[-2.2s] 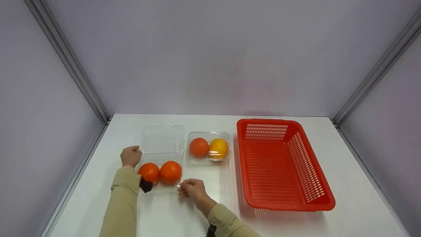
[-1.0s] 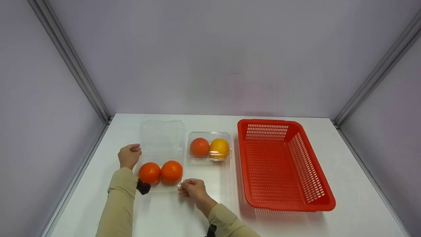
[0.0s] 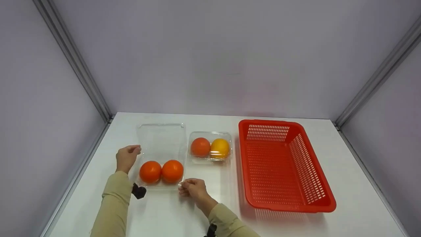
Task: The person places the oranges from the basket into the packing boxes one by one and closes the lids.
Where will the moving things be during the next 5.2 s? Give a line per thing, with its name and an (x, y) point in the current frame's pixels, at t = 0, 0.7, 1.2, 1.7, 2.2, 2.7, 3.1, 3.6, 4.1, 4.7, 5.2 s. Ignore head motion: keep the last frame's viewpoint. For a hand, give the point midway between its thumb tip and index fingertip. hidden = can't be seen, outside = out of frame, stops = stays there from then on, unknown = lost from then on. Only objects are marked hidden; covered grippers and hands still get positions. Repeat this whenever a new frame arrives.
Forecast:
orange: (151, 172) (151, 172) (151, 172) (151, 172) (151, 172) (150, 174) (153, 177) (156, 179) (160, 180) (165, 180) (171, 179)
clear plastic clamshell box: (162, 169) (161, 169) (161, 169) (161, 169) (161, 171) (161, 174) (164, 175) (167, 178) (171, 178) (176, 178) (183, 177)
left hand: (141, 146) (138, 145) (140, 148) (138, 153) (138, 158) (139, 163) (141, 166) (145, 170) (149, 172) (154, 173) (159, 177)
right hand: (182, 182) (182, 182) (182, 182) (182, 182) (182, 182) (181, 189) (182, 187) (188, 188) (193, 189) (198, 190) (203, 191)

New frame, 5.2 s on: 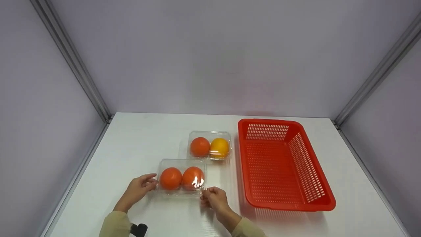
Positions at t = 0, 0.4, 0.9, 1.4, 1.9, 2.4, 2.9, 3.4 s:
orange: (171, 178) (171, 179) (173, 180) (176, 180) (180, 180) (183, 180) (189, 179) (194, 179)
clear plastic clamshell box: (182, 177) (183, 177) (185, 178) (187, 178) (191, 178) (195, 178) (201, 178) (206, 179)
left hand: (159, 177) (158, 179) (161, 182) (165, 183) (169, 182) (173, 185) (177, 186) (183, 186)
right hand: (203, 190) (205, 195) (211, 190) (217, 184) (220, 180) (226, 178) (231, 175) (233, 175)

